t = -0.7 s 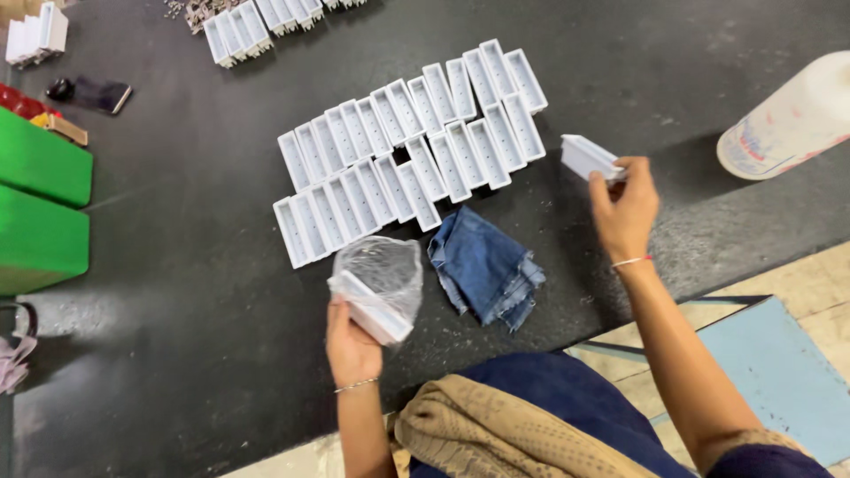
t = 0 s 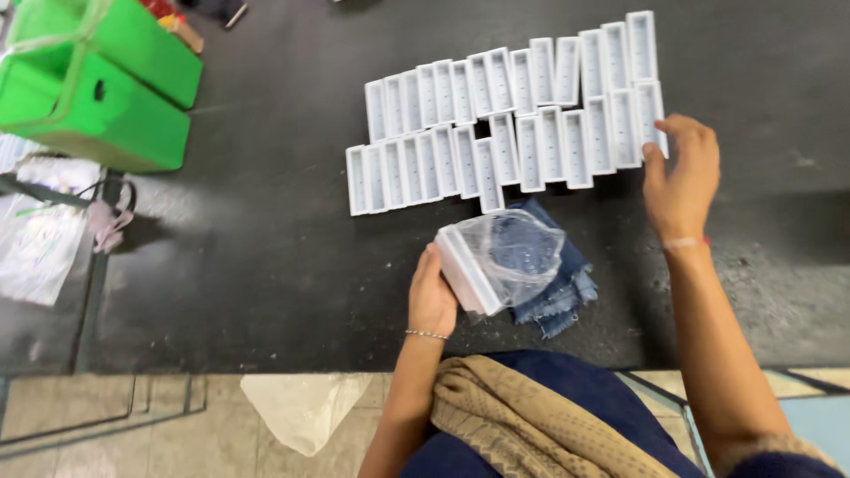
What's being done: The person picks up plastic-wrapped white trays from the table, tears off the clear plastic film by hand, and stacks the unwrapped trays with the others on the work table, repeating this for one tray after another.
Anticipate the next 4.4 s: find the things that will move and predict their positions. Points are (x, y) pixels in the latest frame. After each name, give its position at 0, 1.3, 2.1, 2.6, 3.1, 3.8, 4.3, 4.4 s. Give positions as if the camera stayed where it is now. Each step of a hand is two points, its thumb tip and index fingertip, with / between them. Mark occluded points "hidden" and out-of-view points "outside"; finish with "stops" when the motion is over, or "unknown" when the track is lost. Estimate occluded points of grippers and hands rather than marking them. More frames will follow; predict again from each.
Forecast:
white plastic tray: (467, 271) (492, 281) (679, 116) (646, 122) stops
clear plastic film: (507, 259) (525, 283) (385, 297) (382, 290) (363, 312) (288, 403) hidden hidden
left hand: (430, 250)/(444, 239) (454, 239)/(456, 244) (333, 290)/(343, 284) (334, 301)/(335, 285) (327, 317)/(316, 305) (290, 410)/(278, 398) (342, 322)/(328, 311) (342, 307)/(329, 297)
right hand: (649, 149)/(656, 133) (491, 283)/(505, 257) (678, 88)/(699, 83) (487, 213)/(485, 162) (400, 318)/(377, 247) (282, 350)/(269, 336) (336, 331)/(330, 327) (345, 326)/(339, 322)

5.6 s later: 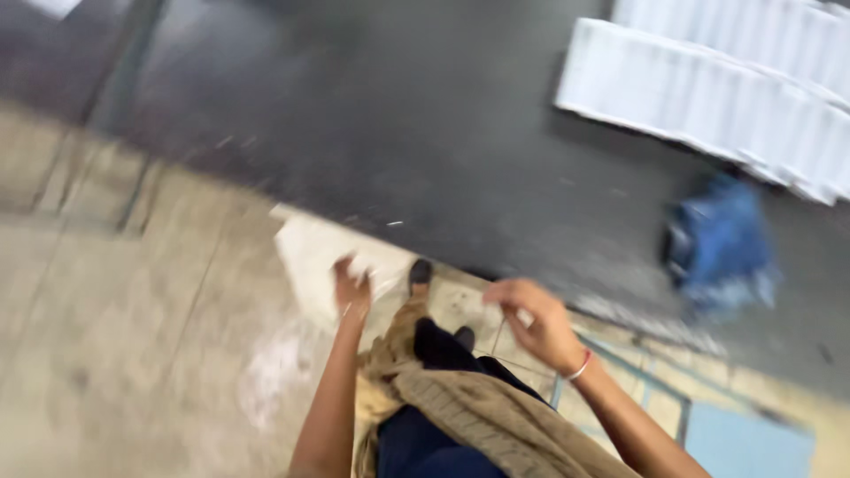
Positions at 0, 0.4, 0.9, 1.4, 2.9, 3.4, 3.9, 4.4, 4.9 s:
blue denim cloth: (721, 247) (721, 247) (719, 237) (733, 232) (709, 257) stops
light blue metal stool: (748, 447) (748, 447) (748, 447) (748, 447) outside (654, 459) (569, 438) (564, 436) (558, 439)
left hand: (370, 263)/(350, 245) (344, 275)/(327, 254) outside outside (551, 249)/(541, 236) (474, 226)/(485, 195) stops
right hand: (505, 309)/(490, 301) (596, 385)/(593, 370) (660, 222)/(712, 213) (717, 234)/(729, 227) outside/(704, 452) (644, 477)/(626, 438) (544, 442)/(526, 409) (534, 432)/(516, 404) (528, 432)/(511, 403)

